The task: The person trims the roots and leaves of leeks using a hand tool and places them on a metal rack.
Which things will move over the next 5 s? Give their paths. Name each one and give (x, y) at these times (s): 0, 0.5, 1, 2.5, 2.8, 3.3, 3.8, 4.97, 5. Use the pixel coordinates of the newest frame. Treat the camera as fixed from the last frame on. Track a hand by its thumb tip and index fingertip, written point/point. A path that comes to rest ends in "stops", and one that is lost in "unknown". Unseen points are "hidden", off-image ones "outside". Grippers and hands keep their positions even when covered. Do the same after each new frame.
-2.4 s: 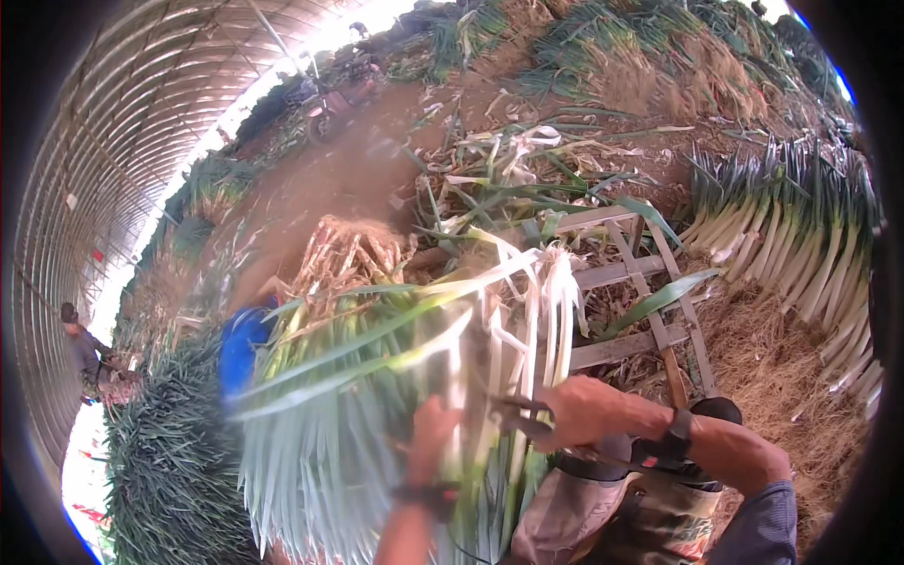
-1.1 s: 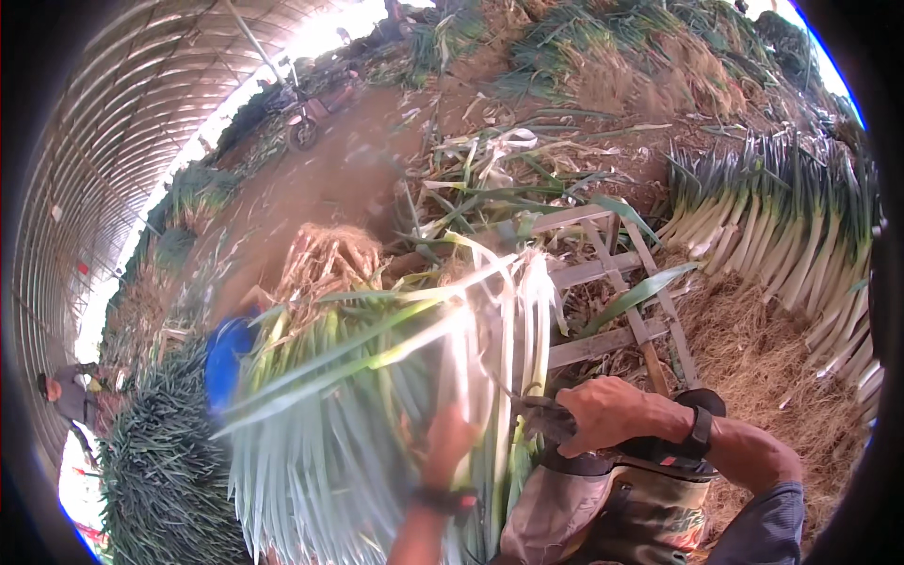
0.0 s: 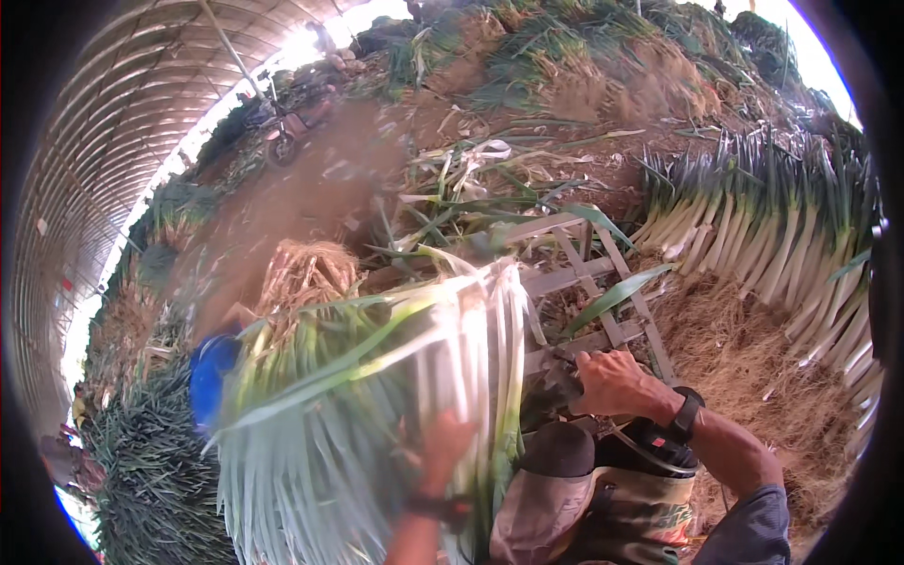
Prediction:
bunch of peeled white leeks: (460, 379) (467, 380) (477, 378) (406, 405) (467, 422) (411, 403) (424, 412) (448, 488) (447, 488)
bunch of stripped leek leaves: (501, 325) (501, 325) hidden hidden hidden hidden (501, 349) (549, 272) (553, 272)
left hand: (478, 425)/(460, 424) (494, 425)/(477, 411) (495, 428)/(491, 407) (414, 526)/(400, 479) (454, 540)/(441, 487) (406, 522)/(411, 478) (421, 522)/(417, 486) outside/(418, 549) (432, 563)/(419, 541)
right hand: (576, 412)/(591, 376) (530, 398)/(547, 384) (511, 394)/(517, 394) (523, 233)/(494, 224) (480, 314)/(462, 290) (484, 426)/(454, 375) (459, 301)/(437, 283) (554, 238)/(554, 231) (567, 225)/(564, 219)

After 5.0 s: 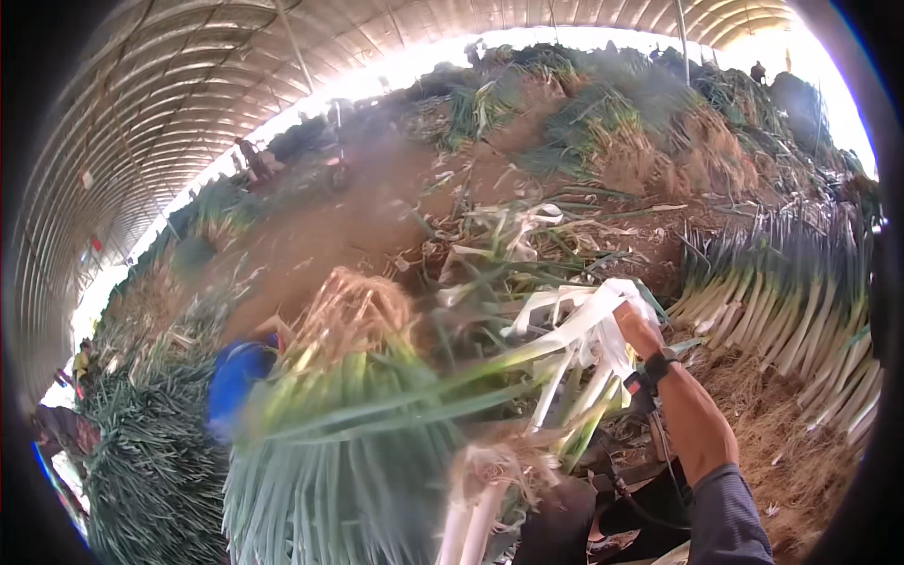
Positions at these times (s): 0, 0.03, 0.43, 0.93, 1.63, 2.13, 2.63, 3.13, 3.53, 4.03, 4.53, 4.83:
bunch of peeled white leeks: (470, 525) (470, 525) (403, 506) (368, 509) (426, 498) (486, 500) (475, 498) (489, 500) (480, 512) (485, 504) (455, 506) (407, 482)
bunch of stripped leek leaves: (586, 339) (590, 339) (552, 323) (493, 232) hidden hidden hidden hidden hidden hidden hidden hidden
wad of white leek skins: hidden hidden hidden hidden hidden hidden hidden hidden (564, 337) (514, 413) (557, 388) (503, 455)
left hand: outside outside outside/(434, 549) (422, 558)/(424, 539) outside/(412, 559) outside/(447, 543) outside/(458, 555) (491, 564)/(454, 532) outside/(454, 541) (488, 564)/(463, 545) outside (410, 558)/(411, 552)
right hand: (597, 308)/(597, 301) (609, 297)/(606, 291) (603, 265)/(565, 261) (505, 231)/(501, 206) (460, 415)/(451, 372) (500, 420)/(492, 408) (545, 376)/(548, 372) (495, 453)/(501, 432) (562, 337)/(561, 335) (507, 422)/(505, 408) (558, 387)/(555, 378) (498, 464)/(484, 427)

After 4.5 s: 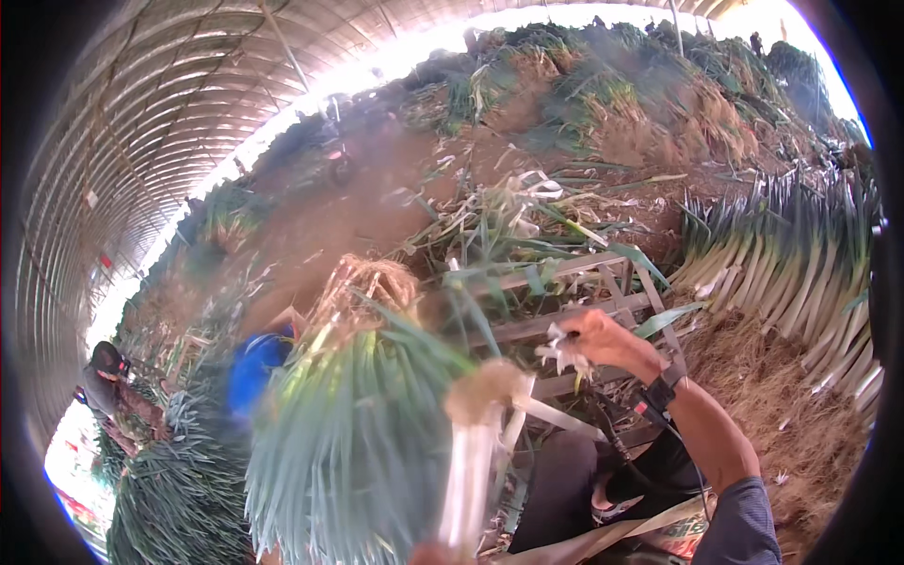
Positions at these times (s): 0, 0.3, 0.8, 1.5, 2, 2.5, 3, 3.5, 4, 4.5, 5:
bunch of peeled white leeks: (469, 473) (422, 450) (441, 452) (457, 449) (402, 457) (436, 456) (430, 472) (498, 473) (511, 472) (498, 481) (464, 464)
wad of white leek skins: (562, 352) (510, 416) (524, 336) (525, 349) (526, 359) (531, 362) (537, 364) (557, 365) (540, 374) (614, 268) (511, 214)
left hand: (468, 547)/(455, 537) (425, 525)/(427, 520) (446, 516)/(449, 524) (418, 528)/(436, 535) (410, 541)/(425, 541) (403, 535)/(422, 528) (399, 551)/(424, 537) (492, 542)/(474, 527) (509, 540)/(471, 524) (495, 545)/(465, 529) (472, 528)/(444, 507)
right hand: (562, 350)/(559, 342) (505, 426)/(491, 390) (522, 315)/(523, 320) (487, 351)/(480, 322) (527, 346)/(514, 345) (466, 374)/(456, 358) (529, 350)/(517, 335) (543, 340)/(538, 341) (543, 356)/(542, 351) (616, 263)/(614, 260) (571, 251)/(564, 236)

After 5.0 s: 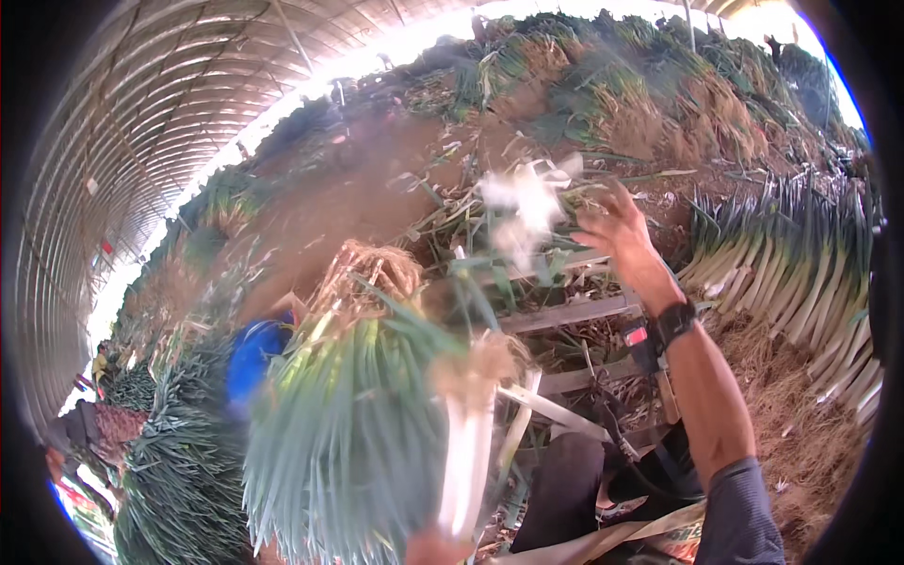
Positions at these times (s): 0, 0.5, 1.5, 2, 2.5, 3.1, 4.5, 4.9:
metal hand tool with nozzle: (602, 400) hidden hidden hidden hidden hidden (603, 411) (564, 351)
bunch of peeled white leeks: (466, 459) (423, 381) (805, 259) hidden hidden hidden hidden hidden
loose leek leaf with white base: (514, 391) (514, 391) hidden hidden hidden hidden (493, 367) (501, 230)
loose leek leaf with white base: (508, 449) (508, 449) hidden hidden hidden hidden (522, 411) (504, 305)
left hand: (473, 526)/(444, 503) (427, 491)/(426, 465) (587, 447)/(574, 403) (531, 368)/(515, 318) (495, 408)/(475, 378) (507, 430)/(493, 403) (529, 395)/(515, 391) (498, 271)/(476, 263)
right hand: (587, 244)/(579, 227) (543, 401)/(524, 386) (715, 300)/(721, 298) unknown

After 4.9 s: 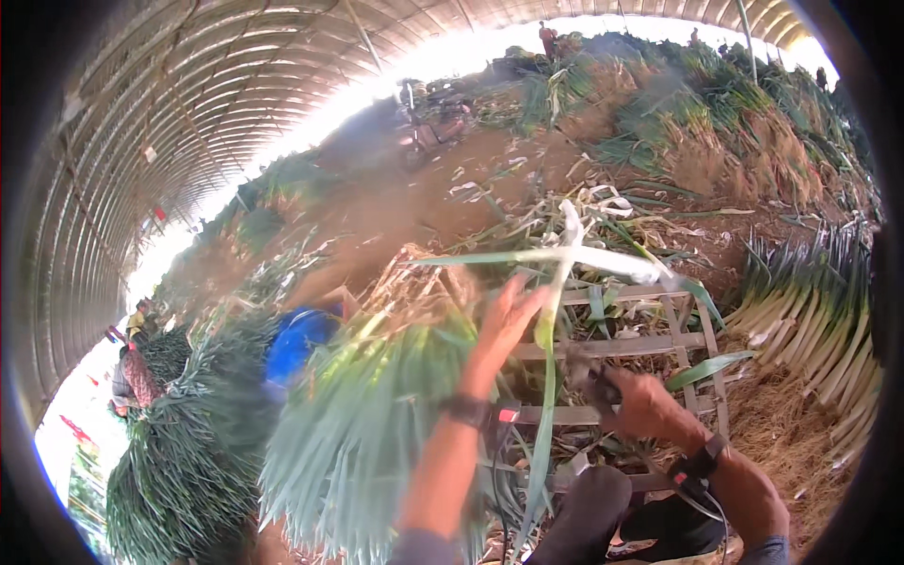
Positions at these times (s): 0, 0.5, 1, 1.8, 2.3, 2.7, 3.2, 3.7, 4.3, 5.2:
metal hand tool with nozzle: (599, 386) (608, 436) (618, 423) (615, 426) (614, 430) (609, 434) (602, 437) (601, 434) (609, 420) (624, 416)
bunch of thick unpeeled leeks: hidden hidden (442, 349) (437, 349) (442, 373) (443, 392) (448, 392) (449, 386) (459, 388) (567, 404)
left hand: (544, 299)/(524, 287) (503, 432)/(498, 418) (426, 443)/(425, 420) (429, 437)/(409, 429) (444, 506)/(429, 485) (437, 489)/(413, 475) (389, 389)/(360, 358) (405, 392)/(387, 373) (463, 403)/(443, 389) (574, 422)/(560, 389)
right hand: (608, 426)/(611, 390) (614, 477)/(619, 428) (622, 464)/(625, 416) (621, 470)/(621, 421) (617, 469)/(620, 423) (616, 472)/(616, 428) (614, 479)/(616, 434) (614, 483)/(612, 437) (623, 482)/(624, 425) (627, 470)/(640, 413)

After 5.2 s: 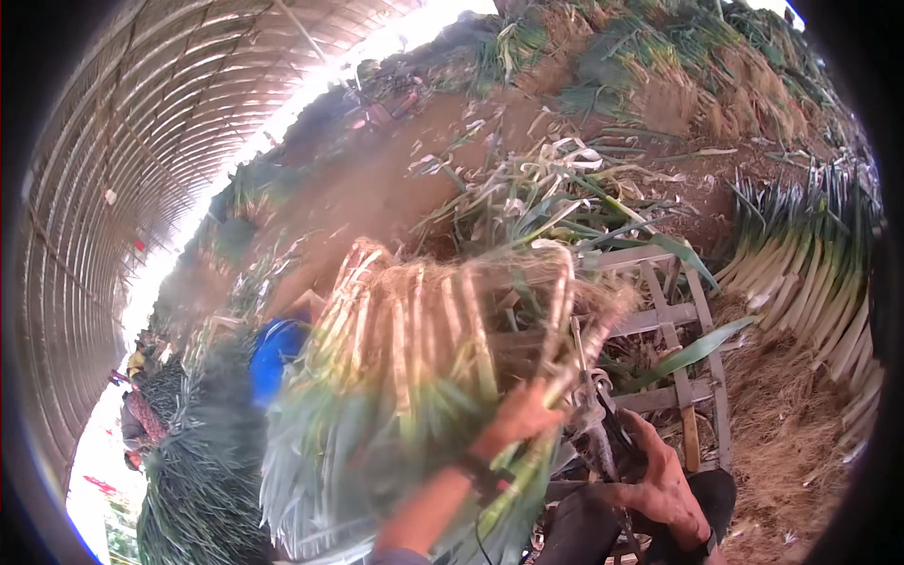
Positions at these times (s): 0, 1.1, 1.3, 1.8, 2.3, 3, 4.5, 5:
metal hand tool with nozzle: (602, 429) (603, 431) (598, 430) (597, 436) (595, 439) (585, 441) (574, 437) (575, 432)
bunch of thick unpeeled leeks: (548, 395) (545, 416) stops
bunch of thin unpeeled leeks: (388, 370) (388, 370) (388, 370) (402, 364) (414, 366) (410, 365) (73, 312) (112, 480)
left hand: (557, 417)/(540, 378) (391, 397)/(374, 383) (392, 394)/(375, 380) (427, 371)/(408, 357) (433, 362)/(423, 359) (429, 359)/(406, 344) (37, 229)/(52, 250) (125, 469)/(112, 449)
right hand: (602, 498)/(623, 420) (603, 494)/(627, 419) (601, 496)/(625, 418) (596, 501)/(622, 425) (600, 509)/(618, 434) (595, 512)/(611, 438) (586, 498)/(600, 424) (592, 489)/(604, 419)

